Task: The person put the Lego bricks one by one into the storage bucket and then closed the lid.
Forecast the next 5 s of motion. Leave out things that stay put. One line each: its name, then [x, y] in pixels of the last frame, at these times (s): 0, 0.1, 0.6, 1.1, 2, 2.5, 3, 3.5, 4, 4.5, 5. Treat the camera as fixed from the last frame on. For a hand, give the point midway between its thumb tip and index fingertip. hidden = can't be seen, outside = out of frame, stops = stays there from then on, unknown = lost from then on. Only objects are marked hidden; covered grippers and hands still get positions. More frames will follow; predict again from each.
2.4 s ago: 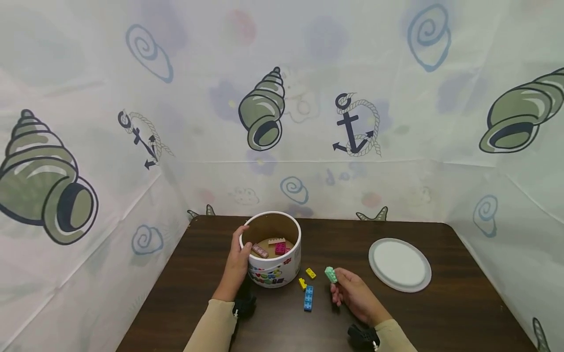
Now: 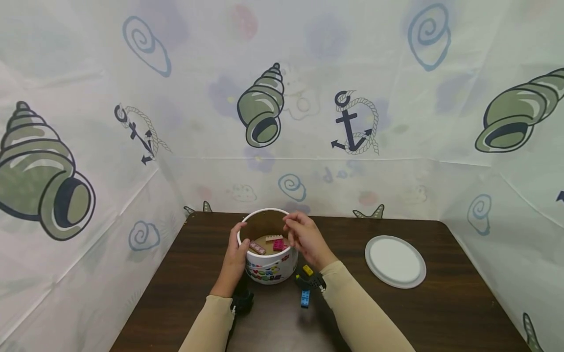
long blue Lego brick: [305, 297] [305, 297] [305, 297] [305, 297] [305, 297] [306, 296] [308, 295] [308, 296] [308, 294] [306, 286] [312, 285]
right hand: [278, 221] [278, 222] [287, 227] [302, 249] [301, 282] [299, 285] [299, 289] [301, 288] [301, 289] [306, 281] [304, 274]

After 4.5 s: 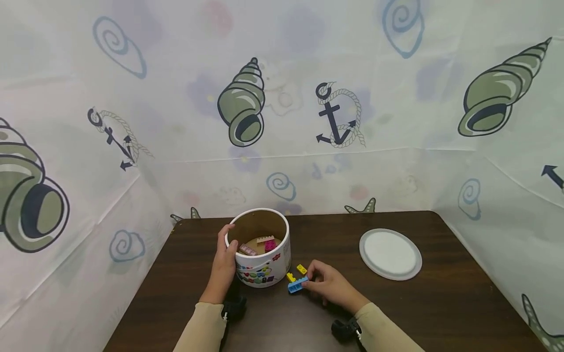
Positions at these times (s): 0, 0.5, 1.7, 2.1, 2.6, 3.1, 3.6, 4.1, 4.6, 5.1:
long blue Lego brick: [298, 286] [303, 283] [274, 216] [263, 220] hidden hidden hidden hidden hidden hidden
right hand: [298, 281] [296, 274] [275, 211] [263, 217] [271, 222] [286, 231] [300, 253] [294, 262] [290, 268] [290, 271]

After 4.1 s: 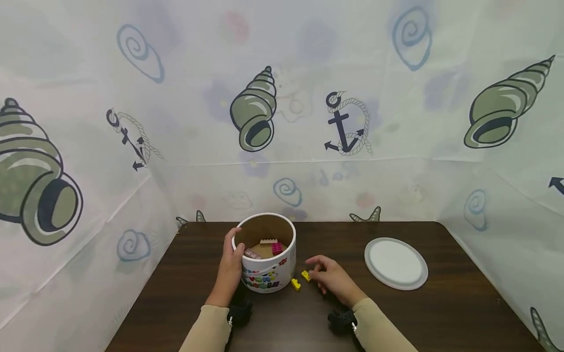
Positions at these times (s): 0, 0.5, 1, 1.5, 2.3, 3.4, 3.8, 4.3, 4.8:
small yellow Lego brick: [306, 276] [306, 276] [307, 275] [306, 271] [310, 260] [274, 225] [274, 225] [266, 253] [266, 253]
right hand: [300, 266] [296, 273] [296, 276] [296, 271] [304, 256] [270, 223] stops

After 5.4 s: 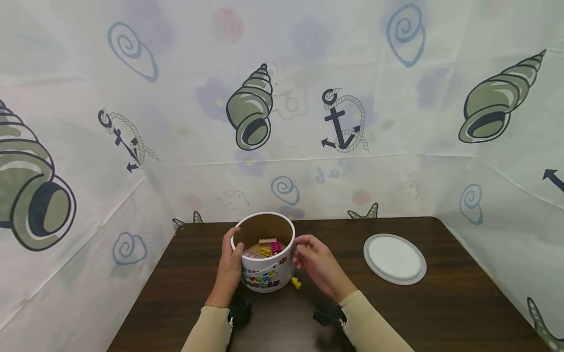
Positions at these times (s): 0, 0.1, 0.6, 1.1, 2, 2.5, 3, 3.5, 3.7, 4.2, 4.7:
small yellow Lego brick: [296, 283] [296, 283] [296, 283] [296, 283] [299, 278] [303, 263] [306, 231] [271, 227] hidden hidden hidden
left hand: [234, 235] [235, 235] [235, 235] [234, 234] [234, 235] [235, 235] [234, 235] [234, 234] [234, 235] [234, 235] [264, 244]
right hand: [288, 243] [292, 248] [293, 263] [287, 272] [289, 271] [296, 260] [301, 228] [264, 226] [265, 226] [266, 230] [351, 236]

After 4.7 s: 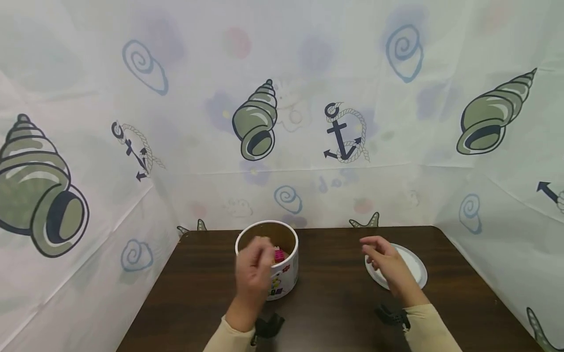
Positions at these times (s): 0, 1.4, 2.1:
round white bucket lid: [397, 267] [378, 260] [334, 232]
left hand: [269, 251] [343, 262] [287, 233]
right hand: [353, 243] [398, 255] [360, 231]

